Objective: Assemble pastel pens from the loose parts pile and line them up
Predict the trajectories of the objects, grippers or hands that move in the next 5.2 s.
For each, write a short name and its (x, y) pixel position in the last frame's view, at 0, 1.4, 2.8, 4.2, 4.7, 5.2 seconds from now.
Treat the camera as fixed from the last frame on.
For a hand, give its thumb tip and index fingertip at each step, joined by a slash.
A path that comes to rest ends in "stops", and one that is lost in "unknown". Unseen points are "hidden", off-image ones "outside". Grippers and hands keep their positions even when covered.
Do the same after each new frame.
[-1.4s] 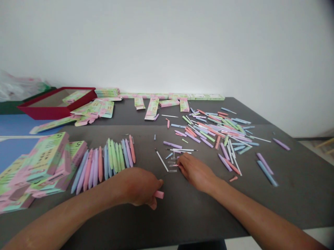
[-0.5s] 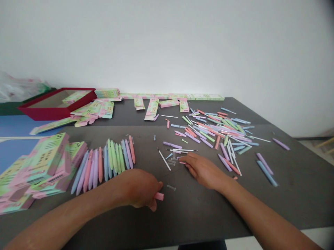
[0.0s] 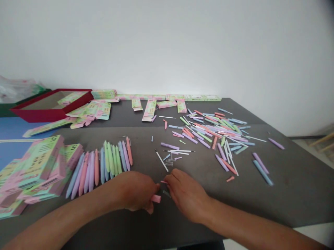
small lilac pen plunger: (164, 182) (178, 158) stops
left hand: (148, 211)/(153, 197) (146, 210)/(158, 190) (144, 209)/(157, 190) (146, 217)/(158, 196) stops
right hand: (169, 188)/(165, 187) (196, 156)/(191, 154) (239, 145)/(240, 147) (179, 165)/(180, 163) (179, 163)/(179, 162) (201, 153)/(198, 152)

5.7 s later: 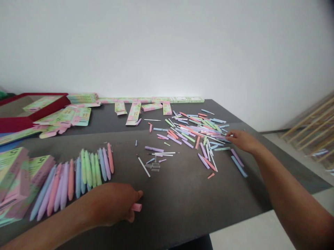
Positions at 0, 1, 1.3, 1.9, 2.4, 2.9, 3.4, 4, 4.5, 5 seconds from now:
left hand: (127, 216)/(140, 200) (128, 214)/(140, 199) (127, 214)/(140, 198) (130, 213)/(140, 199) (127, 212)/(140, 198) (127, 212)/(141, 197) (127, 211)/(140, 200) (127, 211)/(141, 197) stops
right hand: (226, 138)/(226, 139) (211, 131)/(211, 131) (204, 135)/(206, 134) (211, 131)/(207, 133) (222, 133)/(220, 132) (212, 130)/(208, 129) (213, 128)/(213, 127) (221, 128)/(219, 128) (228, 130)/(225, 129) (228, 132)/(226, 133)

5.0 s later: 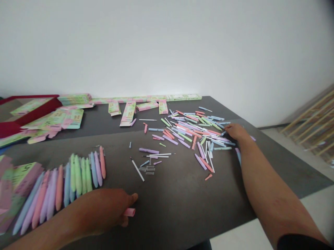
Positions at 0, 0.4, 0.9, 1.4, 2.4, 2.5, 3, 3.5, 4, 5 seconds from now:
pink pen barrel: (129, 212) (129, 212) (129, 212) (129, 213) (129, 213) (130, 213) (133, 214) (134, 214) stops
left hand: (120, 217)/(135, 202) (120, 216)/(135, 202) (119, 217)/(134, 204) (120, 217)/(133, 206) (119, 219)/(135, 203) (120, 218)/(135, 204) (120, 224)/(136, 204) stops
right hand: (226, 130)/(224, 130) (228, 132)/(226, 132) (223, 131)/(222, 131) (222, 130)/(217, 128) unknown

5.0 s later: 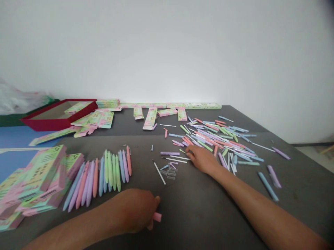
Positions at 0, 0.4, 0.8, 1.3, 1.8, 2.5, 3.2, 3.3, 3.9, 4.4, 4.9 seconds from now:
pink pen barrel: (157, 217) (158, 218) (158, 217) (156, 215) (156, 213) (155, 213) (155, 212) (155, 212) (153, 209) (153, 210) (155, 212)
left hand: (146, 223)/(159, 204) (144, 224)/(158, 207) (142, 227)/(158, 205) (143, 225)/(158, 203) (145, 223)/(156, 208) (145, 221)/(157, 206) (146, 219)/(155, 207) (145, 219)/(155, 207) (141, 217)/(153, 208) (140, 219)/(152, 210) (146, 217)/(155, 206)
right hand: (188, 154)/(187, 154) (185, 141)/(186, 140) (193, 136)/(195, 134) (197, 136)/(198, 137) (207, 130)/(207, 128) (215, 137)/(212, 138) (221, 130)/(219, 131) (218, 129)/(216, 130) (205, 124)/(206, 123) (220, 130)/(216, 130) (219, 132)/(219, 132)

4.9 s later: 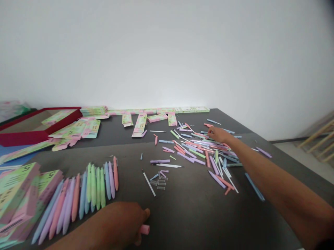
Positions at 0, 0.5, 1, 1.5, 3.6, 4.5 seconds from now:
right hand: (208, 135)/(208, 135) (206, 134)/(206, 133) (208, 143)/(206, 142) (207, 143)/(207, 145) (233, 165)/(230, 166) (217, 154)/(216, 154)

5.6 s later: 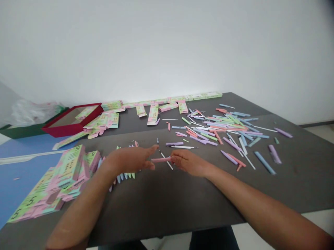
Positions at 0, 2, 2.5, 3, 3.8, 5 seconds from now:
pink pen barrel: (160, 160) (167, 176) (159, 176) (160, 178) (161, 180) (162, 182)
small pink pen tip: hidden hidden hidden (179, 161) hidden (174, 180)
right hand: (170, 158)/(174, 166) (165, 183)/(166, 182) (177, 158)/(174, 160) (179, 153)/(177, 157) (171, 184)/(170, 184) (185, 155)/(183, 152)

